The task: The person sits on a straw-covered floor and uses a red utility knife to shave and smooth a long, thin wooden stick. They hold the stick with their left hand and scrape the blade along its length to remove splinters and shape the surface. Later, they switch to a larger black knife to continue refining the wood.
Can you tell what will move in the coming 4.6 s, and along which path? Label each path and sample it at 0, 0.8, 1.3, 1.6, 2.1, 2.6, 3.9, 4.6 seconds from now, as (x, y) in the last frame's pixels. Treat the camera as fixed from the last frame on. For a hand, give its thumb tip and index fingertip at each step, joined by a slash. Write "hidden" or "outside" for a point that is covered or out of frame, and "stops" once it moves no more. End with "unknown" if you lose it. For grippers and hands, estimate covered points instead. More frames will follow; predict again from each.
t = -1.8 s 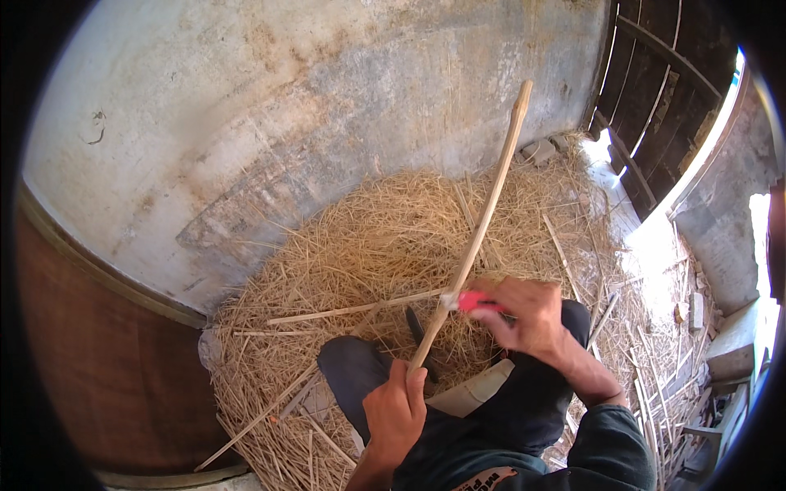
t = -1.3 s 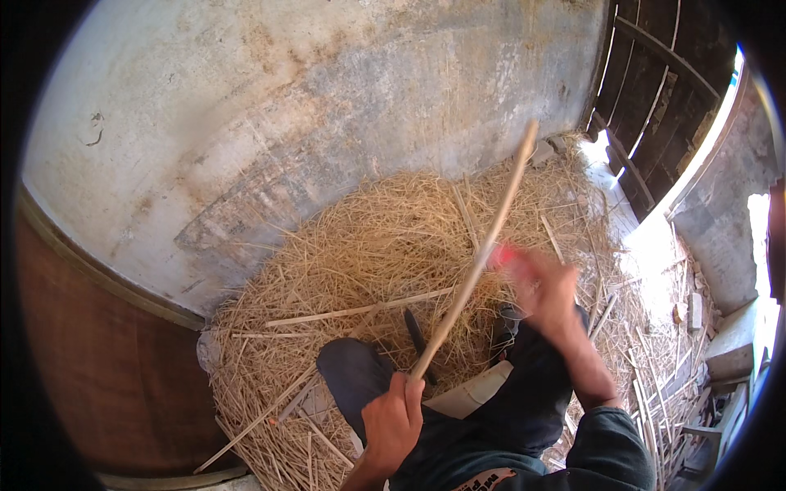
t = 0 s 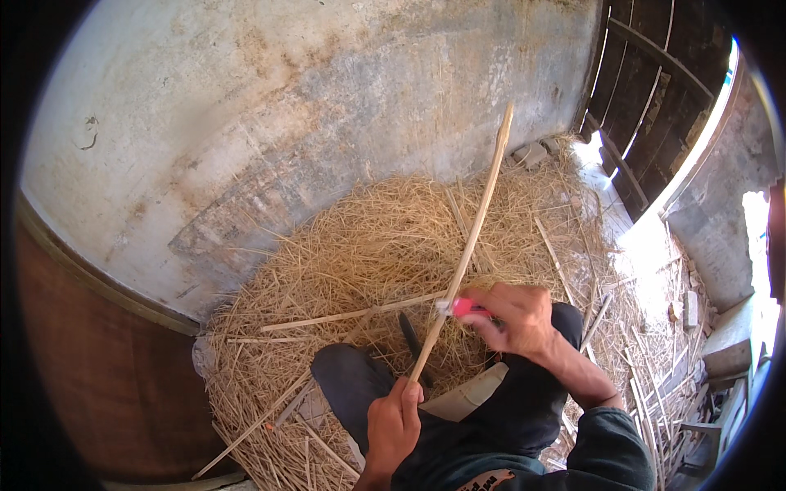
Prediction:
long split bamboo stick: (465, 260) (471, 292) (463, 267) (466, 266) (467, 261) (481, 309) (462, 285) (461, 293)
red utility knife: (467, 308) (515, 245) (508, 261) (470, 315) (466, 322) (556, 207) (476, 307) (473, 317)
left hand: (409, 383)/(417, 400) (403, 384)/(425, 412) (422, 360)/(442, 374) (420, 363)/(430, 378) (424, 360)/(431, 379) (431, 396)/(435, 414) (425, 372)/(419, 381) (417, 380)/(425, 399)
right hand: (464, 317)/(469, 295) (486, 254)/(476, 252) (488, 270)/(486, 256) (465, 327)/(472, 302) (462, 332)/(468, 308) (550, 202)/(551, 195) (477, 307)/(480, 288) (469, 327)/(473, 309)

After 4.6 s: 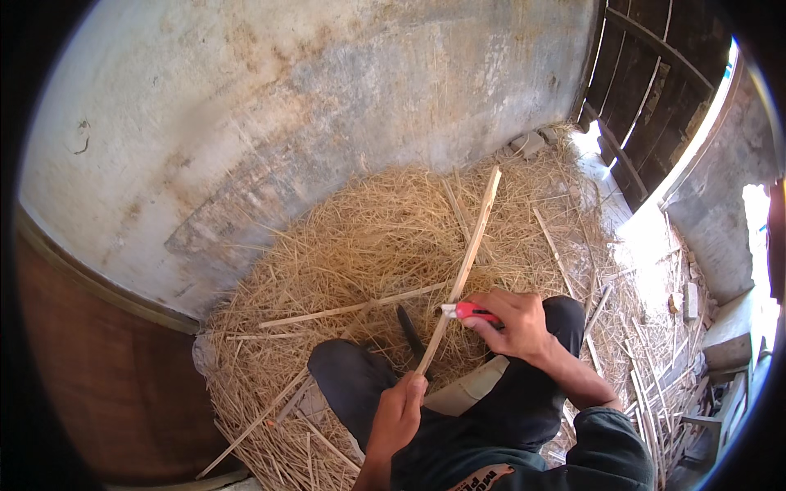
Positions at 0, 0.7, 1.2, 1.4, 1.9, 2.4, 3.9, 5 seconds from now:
long split bamboo stick: (458, 286) (460, 296) (437, 319) (437, 299) (454, 280) (472, 325) (445, 290) (450, 269)
red utility knife: (470, 312) (485, 281) (550, 218) (476, 300) (456, 330) (571, 208) (474, 280) (452, 328)
left hand: (415, 376)/(423, 394) (417, 382)/(423, 399) (399, 405)/(408, 425) (402, 383)/(415, 404) (414, 374)/(425, 397) (420, 413)/(431, 434) (413, 391)/(416, 403) (411, 371)/(415, 386)
right hand: (467, 322)/(470, 303) (479, 290)/(484, 274) (543, 218)/(542, 213) (470, 311)/(470, 296) (452, 341)/(459, 319) (560, 206)/(558, 202) (479, 282)/(486, 270) (443, 341)/(449, 320)

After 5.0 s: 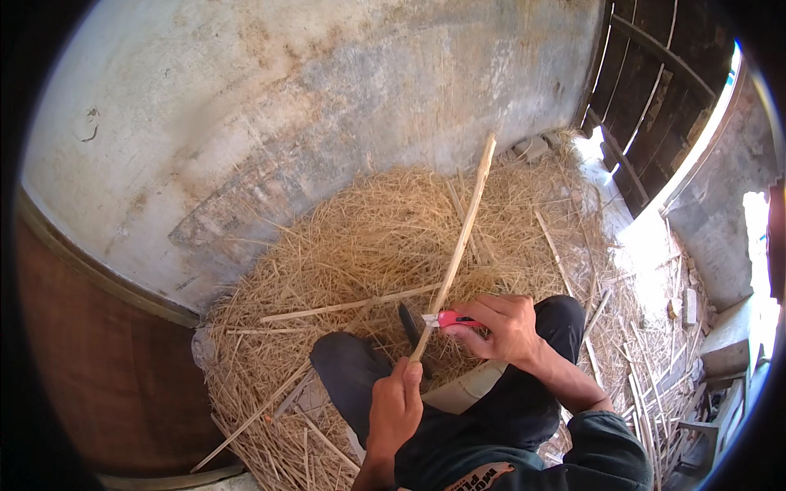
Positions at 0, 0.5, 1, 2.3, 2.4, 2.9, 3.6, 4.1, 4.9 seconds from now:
long split bamboo stick: (454, 264) (454, 293) (452, 294) (451, 281) (453, 284) (466, 302) (458, 325) (412, 326) (450, 300)
red utility knife: (456, 320) (488, 260) (485, 265) (493, 279) (496, 279) (501, 291) (513, 278) (603, 186) (471, 300)
left hand: (414, 362)/(417, 379) (414, 382)/(415, 399) (415, 384)/(418, 399) (449, 343)/(436, 344) (452, 344)/(437, 346) (454, 351)/(445, 352) (438, 365)/(428, 370) (388, 373)/(391, 391) (425, 358)/(437, 378)
right hand: (447, 332)/(453, 312) (480, 270)/(490, 253) (473, 273)/(482, 260) (469, 291)/(463, 283) (469, 290)/(464, 285) (513, 295)/(490, 286) (514, 305)/(518, 312) (586, 200)/(586, 203) (466, 313)/(474, 290)

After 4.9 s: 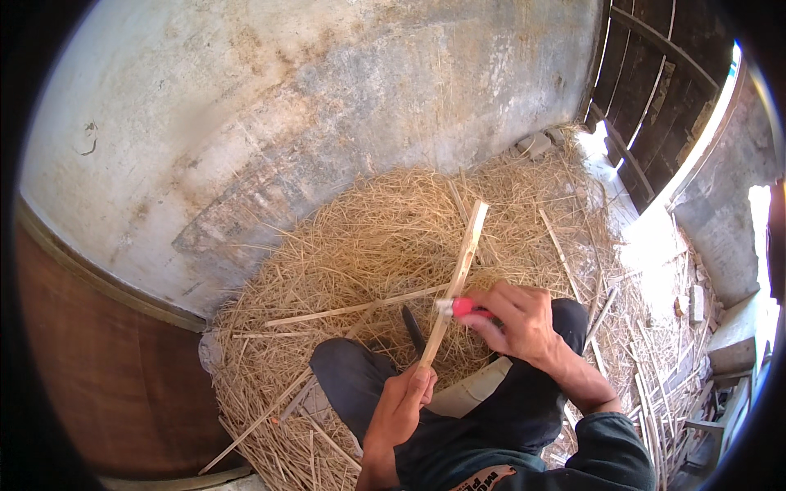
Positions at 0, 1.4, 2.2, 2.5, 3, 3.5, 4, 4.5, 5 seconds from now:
long split bamboo stick: (447, 307) (434, 311) (414, 327) (429, 336) (446, 337) (453, 316) (472, 263) (461, 259) (458, 266)
red utility knife: (467, 308) (490, 269) (538, 230) (518, 245) (497, 265) (543, 223) (470, 340) (463, 335) (472, 311)
left hand: (421, 366)/(434, 385) (421, 366)/(413, 376) (395, 370)/(412, 394) (398, 371)/(419, 400) (417, 374)/(448, 377) (404, 390)/(405, 386) (417, 367)/(429, 371) (419, 363)/(429, 363) (429, 371)/(429, 373)
right hand: (461, 321)/(469, 298) (477, 276)/(476, 257) (510, 245)/(507, 242) (499, 249)/(506, 233) (465, 279)/(451, 294) (533, 202)/(505, 211) (462, 355)/(467, 323) (455, 347)/(462, 320) (478, 314)/(483, 300)

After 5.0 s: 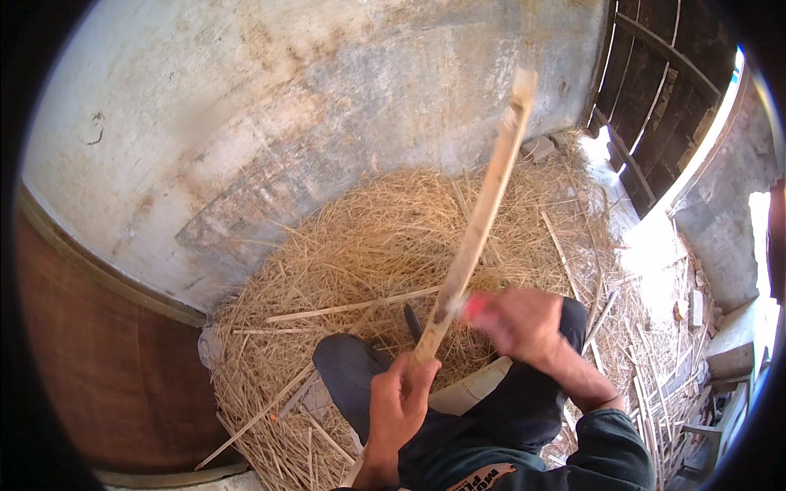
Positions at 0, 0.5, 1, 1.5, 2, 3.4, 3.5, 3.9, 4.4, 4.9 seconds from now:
long split bamboo stick: (463, 263) (448, 263) (452, 262) (451, 264) (442, 259) (493, 290) (478, 288) (455, 248) (465, 258) (461, 262)
red utility knife: (476, 307) (475, 320) (453, 333) (458, 327) (504, 284) (568, 203) (565, 207) (481, 332) (460, 339) (464, 327)
left hand: (433, 366)/(433, 369) (418, 359)/(418, 361) (431, 357)/(421, 354) (429, 358)/(423, 365) (412, 367)/(418, 380) (438, 386)/(431, 397) (430, 390)/(424, 400) (420, 356)/(414, 372) (434, 354)/(424, 367) (432, 355)/(422, 368)
right hand: (483, 309)/(487, 296) (465, 331)/(470, 308) (448, 345)/(453, 318) (453, 337)/(461, 313) (495, 291)/(499, 279) (567, 198)/(563, 202) (556, 208)/(557, 203) (465, 344)/(473, 319) (450, 350)/(461, 325) (457, 340)/(470, 314)

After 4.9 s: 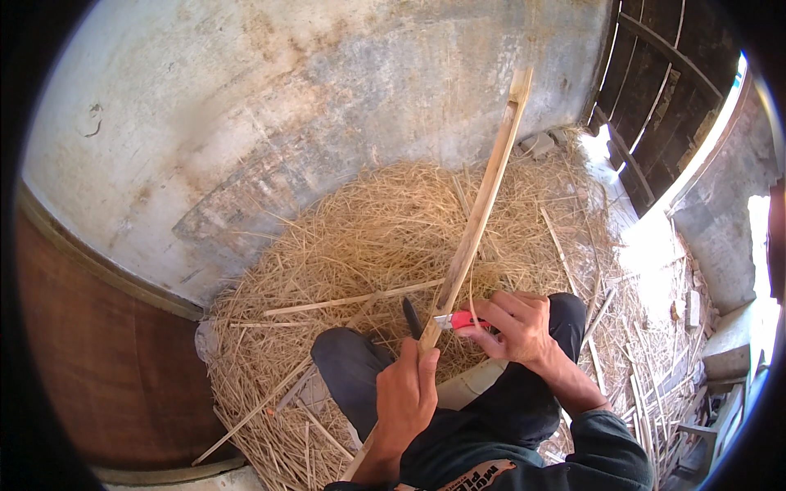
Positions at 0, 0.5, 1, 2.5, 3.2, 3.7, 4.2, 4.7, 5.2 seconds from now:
long split bamboo stick: (464, 255) (492, 293) (464, 255) (474, 259) (473, 260) (487, 281) (461, 261) (477, 249) (468, 257)
red utility knife: (467, 320) (578, 191) (473, 318) (467, 331) (471, 325) (549, 226) (490, 284) (471, 319) (488, 284)
left hand: (433, 349)/(423, 362) (436, 386)/(423, 399) (421, 362)/(417, 377) (435, 362)/(422, 374) (437, 362)/(423, 375) (441, 387)/(423, 398) (423, 364)/(412, 369) (437, 357)/(425, 364) (430, 362)/(417, 377)
right hand: (459, 333)/(473, 308) (571, 191)/(570, 185) (460, 331)/(469, 308) (458, 343)/(467, 319) (464, 339)/(475, 312) (544, 228)/(545, 221) (481, 294)/(485, 277) (462, 332)/(469, 308) (476, 292)/(483, 276)

